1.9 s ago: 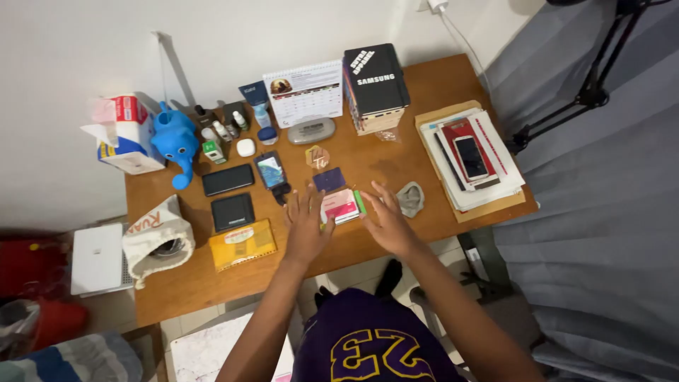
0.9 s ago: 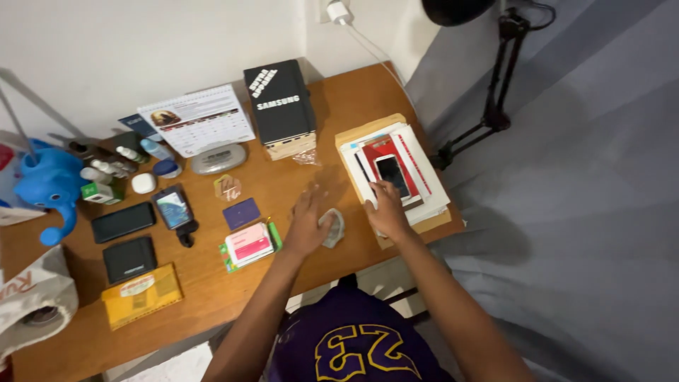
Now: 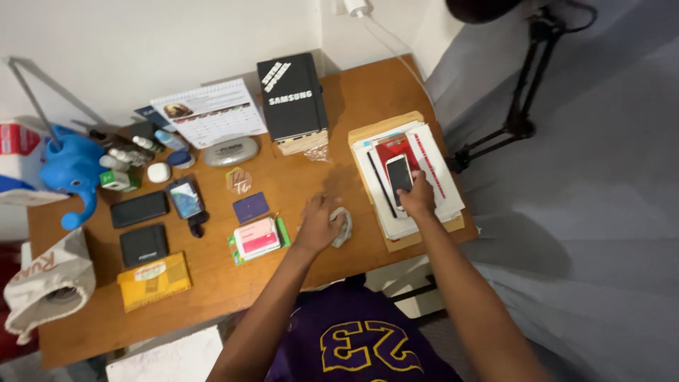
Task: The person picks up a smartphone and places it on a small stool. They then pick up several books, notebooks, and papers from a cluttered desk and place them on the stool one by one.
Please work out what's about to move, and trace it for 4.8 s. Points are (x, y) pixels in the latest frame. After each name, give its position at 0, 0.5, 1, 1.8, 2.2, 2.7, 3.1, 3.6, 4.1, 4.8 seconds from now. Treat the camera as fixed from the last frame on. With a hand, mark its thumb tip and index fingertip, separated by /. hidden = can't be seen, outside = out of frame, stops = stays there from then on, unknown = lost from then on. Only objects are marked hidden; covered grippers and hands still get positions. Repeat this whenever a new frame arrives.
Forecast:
white smartphone: (400, 180) (324, 225) (263, 258) (384, 310) (440, 364) (446, 374) (459, 376) (456, 380) (444, 354) (425, 320)
small dark plastic stool: (449, 347) (449, 347) (449, 347) (449, 347) (449, 347) (449, 347) (451, 348) (451, 351) (442, 334) (434, 320)
left hand: (345, 215)/(340, 199) (305, 215)/(296, 206) (238, 237)/(250, 232) (368, 287)/(367, 272) (435, 352)/(441, 328) (430, 356)/(433, 344) (419, 334)/(423, 320) (430, 338)/(432, 318) (420, 330)/(422, 305) (412, 322)/(412, 308)
right hand: (400, 190)/(413, 174) (330, 231)/(331, 212) (271, 267)/(277, 248) (400, 342)/(399, 322) outside/(451, 372) outside/(452, 378) outside outside (446, 363)/(448, 360) (431, 333)/(430, 328)

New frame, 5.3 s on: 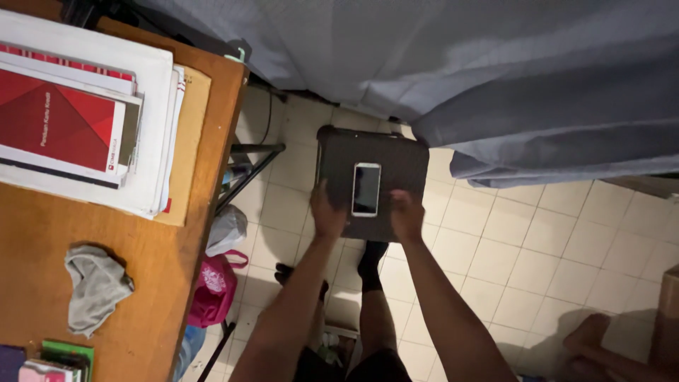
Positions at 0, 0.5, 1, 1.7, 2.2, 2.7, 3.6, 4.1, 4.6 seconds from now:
red brochure: (49, 121) (49, 121) (49, 121) (49, 121) (49, 121) (49, 121) (57, 113) (73, 121) (60, 128)
left hand: (343, 200)/(326, 181) (336, 200)/(320, 174) (334, 201)/(327, 178) outside outside outside outside outside outside
right hand: (399, 197)/(396, 191) (405, 202)/(425, 194) (402, 227)/(406, 218) outside outside outside (99, 158)/(136, 121) (97, 159)/(111, 127) (100, 192)/(106, 173)

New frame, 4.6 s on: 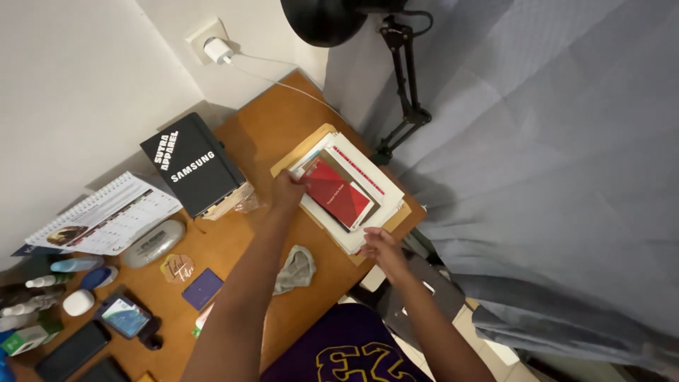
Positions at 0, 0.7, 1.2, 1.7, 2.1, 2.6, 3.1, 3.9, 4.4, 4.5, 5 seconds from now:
red brochure: (336, 194) (336, 260) (351, 321) (398, 336) (406, 354) (412, 326) (411, 298) (417, 303) (422, 297) stops
left hand: (305, 186)/(295, 181) (304, 252)/(304, 232) (336, 299)/(343, 280) (384, 327)/(385, 314) (393, 344)/(395, 335) (403, 329)/(401, 318) (405, 303)/(403, 290) (412, 304)/(409, 294) (413, 327)/(416, 322) (425, 345)/(428, 339) (435, 352)/(437, 337)
right hand: (367, 239)/(365, 231) (367, 278)/(373, 265) (359, 328)/(367, 311) (412, 359)/(411, 353) (428, 376)/(430, 364) (427, 339)/(428, 330) (423, 309)/(426, 303) (423, 316)/(432, 310) (462, 362)/(455, 346) (471, 380)/(464, 362) (473, 361)/(468, 343)

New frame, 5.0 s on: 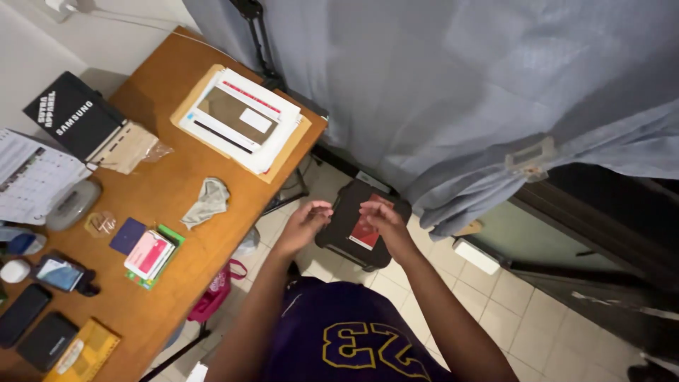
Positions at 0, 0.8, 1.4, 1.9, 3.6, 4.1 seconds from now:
brown and white window envelopes: (236, 119) (236, 119) (236, 119) (237, 121) (366, 229) (371, 216)
left hand: (327, 216)/(331, 205) (227, 136)/(233, 136) (223, 134)/(227, 131) (222, 145)/(230, 143) (350, 228)/(349, 225) (353, 221)/(355, 214)
right hand: (369, 218)/(363, 205) (274, 154)/(274, 149) (252, 129)/(264, 133) (251, 135)/(264, 136) (379, 234)/(379, 237) (380, 227)/(384, 223)

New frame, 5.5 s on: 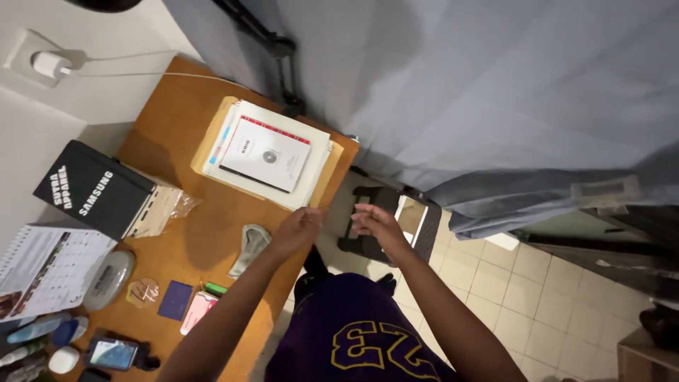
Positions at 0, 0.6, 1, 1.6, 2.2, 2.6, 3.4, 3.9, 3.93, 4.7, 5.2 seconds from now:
white KRIS fan manual: (266, 155) (266, 155) (265, 153) (290, 165) (318, 171) (347, 184) (398, 249) (401, 249) (402, 246) (407, 228) (410, 220)
left hand: (318, 218)/(320, 208) (286, 198)/(283, 187) (273, 190)/(271, 174) (291, 201)/(291, 183) (288, 197)/(281, 182) (325, 197)/(316, 179) (386, 236)/(386, 230) (390, 240)/(391, 233) (392, 239)/(392, 231) (392, 232)/(394, 227) (370, 224)/(372, 221)
right hand: (362, 218)/(357, 206) (310, 196)/(312, 187) (296, 184)/(303, 173) (299, 179)/(304, 173) (321, 198)/(330, 187) (362, 216)/(365, 201) (425, 253)/(424, 249) (424, 250)/(424, 246) (425, 248)/(425, 244) (427, 243)/(427, 238) (410, 227)/(404, 221)

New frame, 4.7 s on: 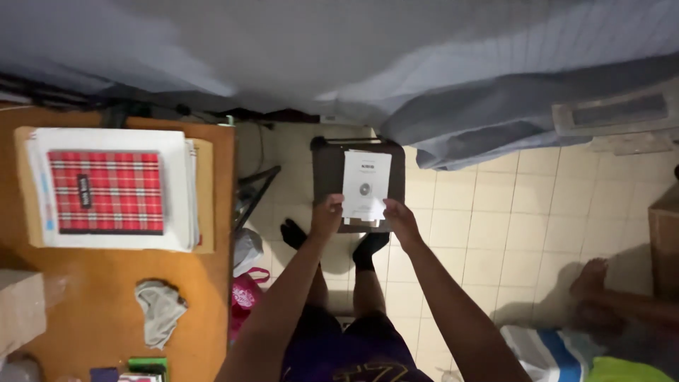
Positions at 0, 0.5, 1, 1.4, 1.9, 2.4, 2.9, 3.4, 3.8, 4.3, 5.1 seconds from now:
red plaid notebook: (106, 192) (106, 192) (106, 192) (106, 192) (93, 186) (100, 198) (180, 222) (305, 227) (343, 240) (360, 216) (366, 177)
left hand: (340, 207)/(342, 198) (280, 236)/(286, 226) (184, 257)/(191, 245) (143, 251)/(147, 243) (107, 229)/(121, 236) (96, 239)/(82, 239) (138, 262)/(127, 253) (267, 245)/(263, 225) (317, 257)/(310, 232) (332, 226)/(330, 213) (339, 202)/(337, 188)
right hand: (385, 209)/(385, 198) (326, 233)/(320, 221) (230, 260)/(222, 242) (184, 272)/(178, 258) (172, 281)/(170, 261) (202, 279)/(198, 256) (252, 256)/(251, 224) (335, 256)/(336, 231) (372, 256)/(372, 238) (386, 229)/(385, 215) (387, 200)/(388, 183)

